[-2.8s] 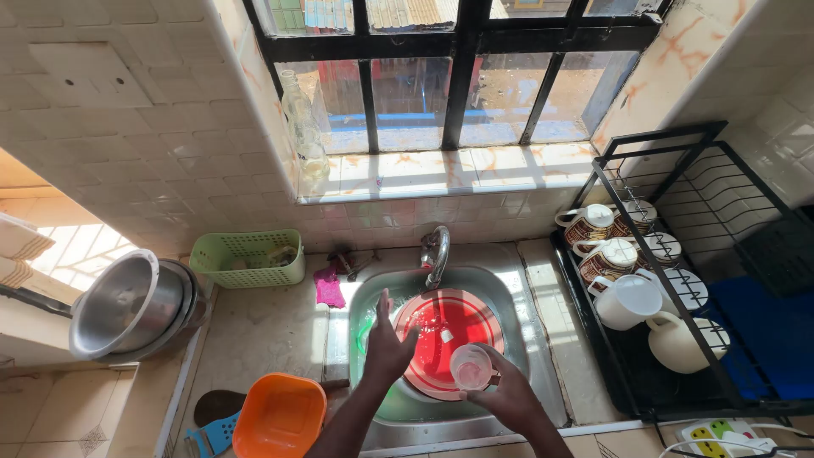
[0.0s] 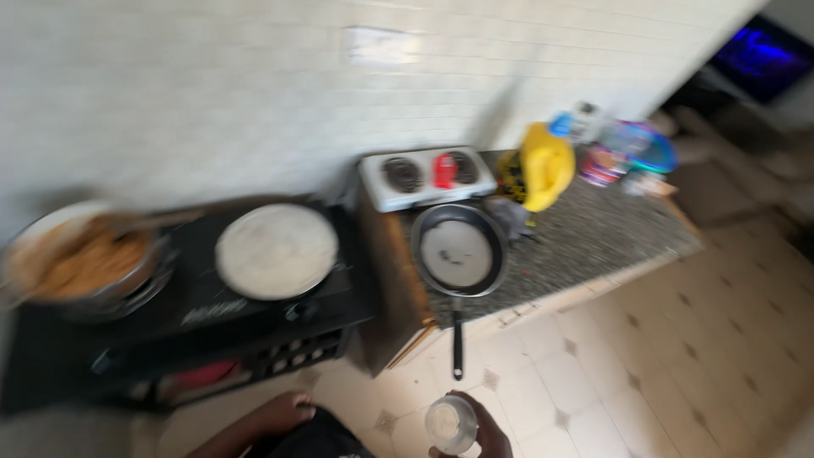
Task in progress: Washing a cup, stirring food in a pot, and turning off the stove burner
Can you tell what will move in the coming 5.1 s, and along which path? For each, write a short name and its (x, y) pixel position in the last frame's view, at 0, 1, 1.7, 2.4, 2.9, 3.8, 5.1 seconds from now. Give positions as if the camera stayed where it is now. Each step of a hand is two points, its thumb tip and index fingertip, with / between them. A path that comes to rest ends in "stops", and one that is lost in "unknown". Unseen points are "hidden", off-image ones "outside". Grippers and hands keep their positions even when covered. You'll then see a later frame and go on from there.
small clear plastic cup: (450, 424) (155, 375) outside outside outside outside outside
wooden cooking spoon: (142, 223) (142, 223) (142, 223) (87, 213) (86, 246) (108, 251) (87, 228)
left hand: (314, 411)/(315, 406) outside outside outside outside outside outside
right hand: (429, 452)/(451, 397) (139, 415)/(154, 360) outside (93, 193)/(95, 199) (92, 212)/(87, 223) (122, 249)/(120, 243) (95, 234)/(95, 232)

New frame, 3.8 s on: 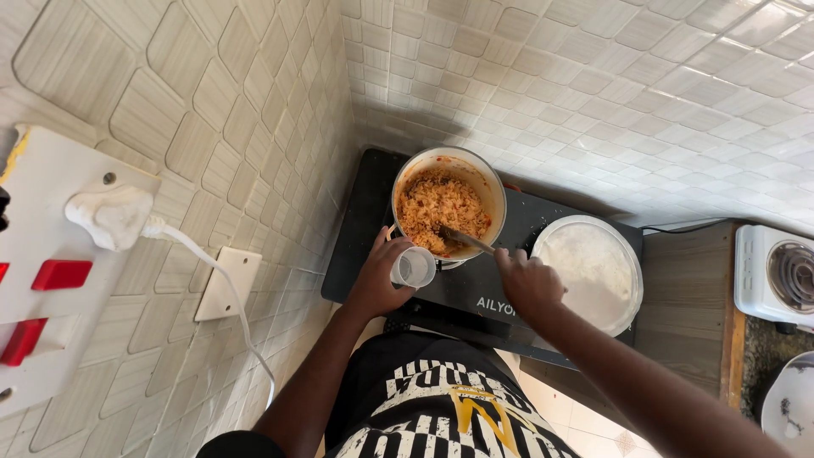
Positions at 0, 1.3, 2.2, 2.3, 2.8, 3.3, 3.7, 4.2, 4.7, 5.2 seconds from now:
small clear plastic cup: (413, 267) (402, 268) (399, 268) (399, 268) (399, 261) (401, 263) (402, 264) (409, 227) (416, 199) (424, 182)
wooden cooking spoon: (473, 242) (480, 223) (455, 230) (462, 226) (467, 244) (471, 256) (483, 265) (495, 268) (513, 274) (521, 274)
left hand: (412, 286)/(414, 253) (413, 291)/(405, 253) (410, 291)/(402, 251) (409, 290)/(401, 251) (410, 287)/(397, 239) (413, 288)/(402, 241) (413, 291)/(402, 244) (409, 249)/(408, 206) (405, 219)/(413, 179) (414, 203)/(422, 164)
right hand: (510, 270)/(507, 259) (516, 264)/(503, 249) (485, 283)/(477, 260) (488, 284)/(484, 260) (485, 308)/(487, 284) (488, 312)/(489, 287) (500, 316)/(495, 296) (511, 325)/(505, 305) (522, 334)/(520, 312) (529, 336)/(528, 313)

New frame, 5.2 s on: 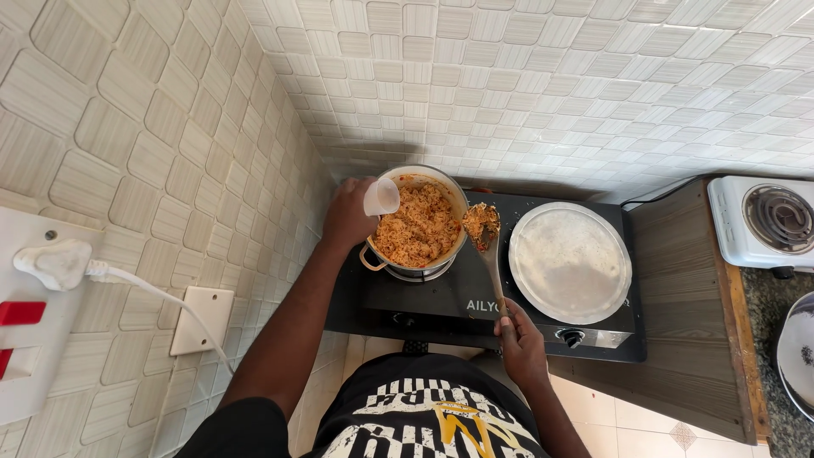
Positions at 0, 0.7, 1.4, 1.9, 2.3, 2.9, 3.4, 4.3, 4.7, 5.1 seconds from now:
small clear plastic cup: (380, 197) (402, 189) (426, 215) (396, 240) (370, 228) (365, 198) (385, 177) (413, 185) (396, 208) (370, 222)
wooden cooking spoon: (492, 265) (501, 265) (510, 265) (506, 266) (499, 264) (507, 266) (514, 263) (515, 263) (511, 264) (504, 264)
left hand: (375, 218)/(375, 181) (393, 208)/(396, 171) (414, 236)/(420, 197) (386, 258)/(388, 221) (366, 249)/(363, 212) (359, 216)/(358, 183) (377, 201)/(376, 161) (400, 209)/(405, 168) (384, 229)/(387, 189) (368, 244)/(361, 207)
right hand: (503, 321)/(502, 300) (513, 321)/(510, 301) (523, 322)/(519, 302) (519, 321)/(512, 301) (514, 319)/(508, 301) (521, 321)/(516, 302) (526, 316)/(522, 297) (527, 317)/(522, 297) (522, 317)/(518, 299) (516, 315)/(511, 298)

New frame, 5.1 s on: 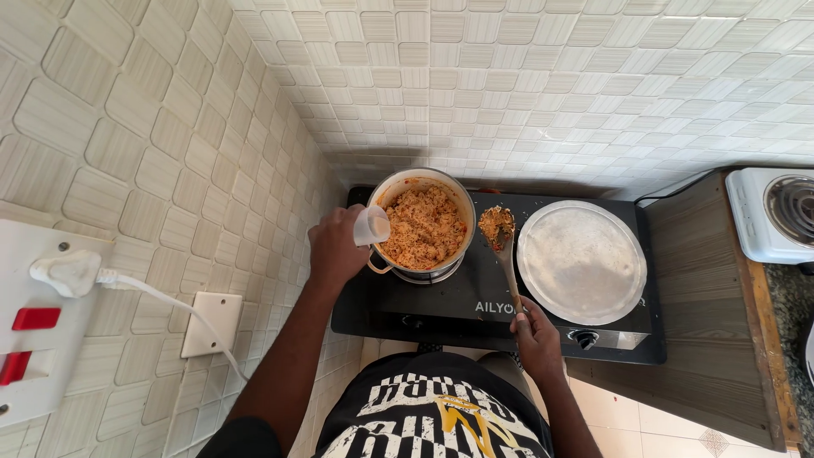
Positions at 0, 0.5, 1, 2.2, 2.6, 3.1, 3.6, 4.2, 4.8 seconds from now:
small clear plastic cup: (371, 225) (354, 206) (352, 180) (429, 180) (427, 216) (393, 241) (362, 215) (384, 178) (420, 181)
wooden cooking spoon: (507, 263) (510, 260) (513, 257) (523, 260) (519, 261) (500, 258) (505, 261) (518, 264) (527, 263)
left hand: (370, 247)/(363, 210) (345, 225)/(343, 192) (343, 199)/(340, 167) (418, 204)/(420, 160) (409, 233)/(421, 196) (378, 260)/(384, 221) (349, 233)/(350, 197) (375, 201)/(372, 161) (408, 204)/(410, 162)
right hand: (520, 316)/(515, 298) (523, 314)/(519, 296) (526, 309)/(521, 291) (534, 311)/(532, 294) (530, 312)/(526, 295) (515, 308)/(509, 292) (519, 313)/(514, 297) (530, 315)/(526, 299) (537, 316)/(532, 300)

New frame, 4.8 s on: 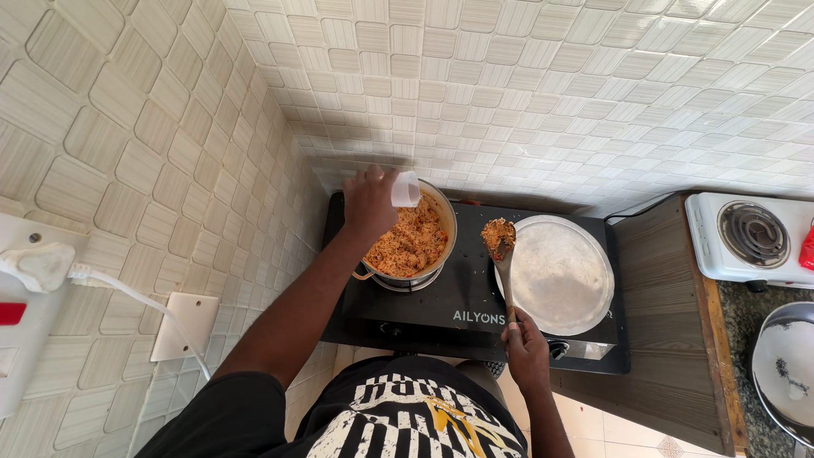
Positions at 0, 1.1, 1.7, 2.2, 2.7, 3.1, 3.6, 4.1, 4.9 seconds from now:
small clear plastic cup: (404, 190) (348, 224) (360, 185) (404, 190) (384, 226) (350, 221) (368, 200) (429, 250) (587, 384)
wooden cooking spoon: (505, 274) (488, 267) (504, 276) (524, 286) (520, 283) (507, 278) (516, 293) (554, 296) (646, 322)
left hand: (391, 211)/(395, 170) (334, 241)/(336, 208) (344, 207)/(349, 170) (387, 211)/(394, 172) (367, 244)/(374, 207) (348, 239)/(339, 202) (353, 222)/(357, 179) (441, 273)/(421, 234) (419, 286)/(418, 286)
right hand: (513, 324)/(508, 309) (499, 317)/(496, 302) (514, 328)/(509, 311) (529, 340)/(524, 323) (530, 337)/(526, 319) (520, 332)/(514, 314) (522, 351)/(520, 332) (546, 356)/(553, 364) (589, 397)/(608, 365)

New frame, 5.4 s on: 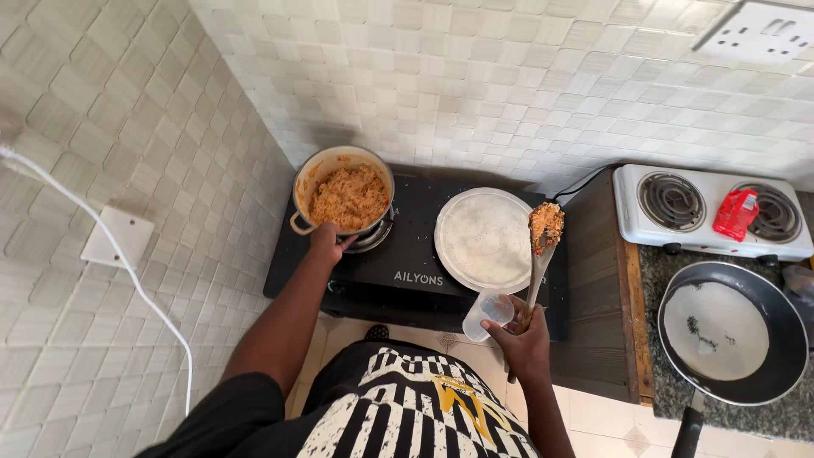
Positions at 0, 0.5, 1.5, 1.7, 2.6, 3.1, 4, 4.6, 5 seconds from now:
small clear plastic cup: (487, 316) (493, 316) (492, 307) (515, 323) (555, 364) (552, 364) (567, 395) (574, 391) (564, 392)
wooden cooking spoon: (537, 267) (543, 267) (540, 262) (568, 280) (599, 320) (594, 317) (601, 356) (608, 351) (597, 353)
left hand: (340, 232)/(327, 216) (338, 236)/(331, 224) (338, 285)/(338, 301) (334, 284)/(346, 300) (344, 286)/(332, 303) (332, 288)/(348, 296) (341, 287)/(342, 294) (342, 290)/(337, 294) (345, 293)/(333, 293)
right hand: (484, 323)/(510, 310) (490, 323)/(515, 312) (484, 315)/(520, 314) (504, 330)/(540, 333) (542, 367)/(576, 367) (542, 370)/(576, 370) (560, 406)/(590, 411) (567, 401)/(595, 403) (560, 406)/(585, 405)

